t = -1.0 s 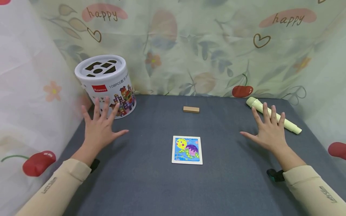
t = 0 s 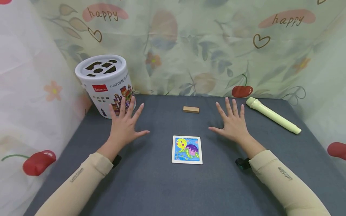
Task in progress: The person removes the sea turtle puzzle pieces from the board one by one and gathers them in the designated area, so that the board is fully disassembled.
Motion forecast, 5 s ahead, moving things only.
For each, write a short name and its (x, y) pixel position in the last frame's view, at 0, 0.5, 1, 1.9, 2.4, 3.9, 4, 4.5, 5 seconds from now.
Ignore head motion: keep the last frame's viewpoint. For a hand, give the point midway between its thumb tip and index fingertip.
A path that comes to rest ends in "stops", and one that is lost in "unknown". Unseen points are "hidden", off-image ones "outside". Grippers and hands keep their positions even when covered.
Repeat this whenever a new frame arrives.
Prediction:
left hand: (147, 118) (165, 128) (175, 146) (179, 151) (179, 152) unknown
right hand: (212, 115) (201, 113) (188, 121) (178, 138) stops

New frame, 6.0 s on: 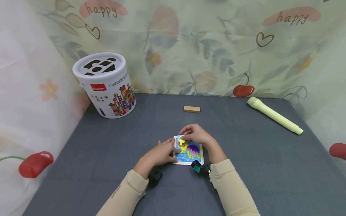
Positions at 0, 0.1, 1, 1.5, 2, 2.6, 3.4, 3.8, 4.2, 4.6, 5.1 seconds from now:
blue and yellow corner puzzle piece: (181, 139) (182, 138) (210, 136) (212, 136) stops
right hand: (180, 135) (182, 134) (208, 133) (210, 133) (210, 134) (208, 133) (187, 139) stops

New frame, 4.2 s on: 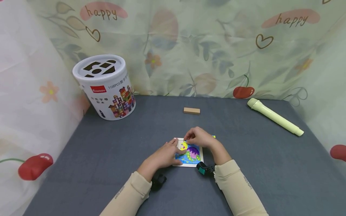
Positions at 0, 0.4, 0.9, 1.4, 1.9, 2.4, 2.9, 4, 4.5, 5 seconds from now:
yellow and blue turtle face puzzle piece: (186, 144) (186, 144) (186, 144) (186, 144) (187, 143) (187, 143) (193, 141) (220, 139) (223, 139) (223, 139)
right hand: (185, 140) (185, 140) (185, 140) (185, 141) (186, 140) (187, 140) (192, 137) (218, 135) (222, 136) (222, 136)

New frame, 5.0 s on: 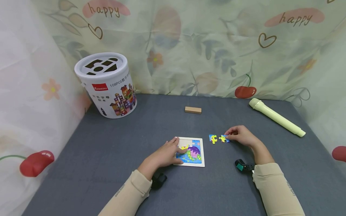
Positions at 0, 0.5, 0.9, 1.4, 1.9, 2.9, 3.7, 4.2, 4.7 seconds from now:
right hand: (224, 136) (223, 135) (222, 135) (215, 134) (199, 135) (194, 141) stops

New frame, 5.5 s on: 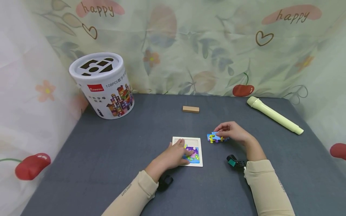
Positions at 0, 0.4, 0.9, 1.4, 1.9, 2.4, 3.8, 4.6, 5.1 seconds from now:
blue corner puzzle piece with purple tab: (216, 135) (228, 135) (235, 136) (234, 137) (234, 138) (234, 138) hidden (234, 138) (234, 138)
right hand: (214, 132) (225, 132) (232, 132) (231, 134) (231, 135) (231, 135) (214, 131) (184, 141) (181, 146)

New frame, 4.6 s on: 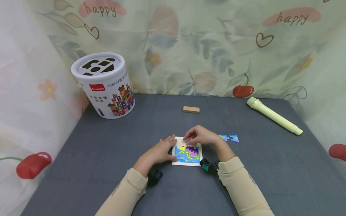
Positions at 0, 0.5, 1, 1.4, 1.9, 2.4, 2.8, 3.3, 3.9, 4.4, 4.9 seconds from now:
blue edge puzzle piece with turtle flipper: (180, 150) (180, 150) (179, 150) (179, 149) (179, 148) (186, 148) (197, 147) (207, 147) (213, 148) stops
right hand: (185, 141) (182, 146) (182, 145) (182, 145) (180, 145) (187, 144) (195, 143) (206, 142) (214, 144) stops

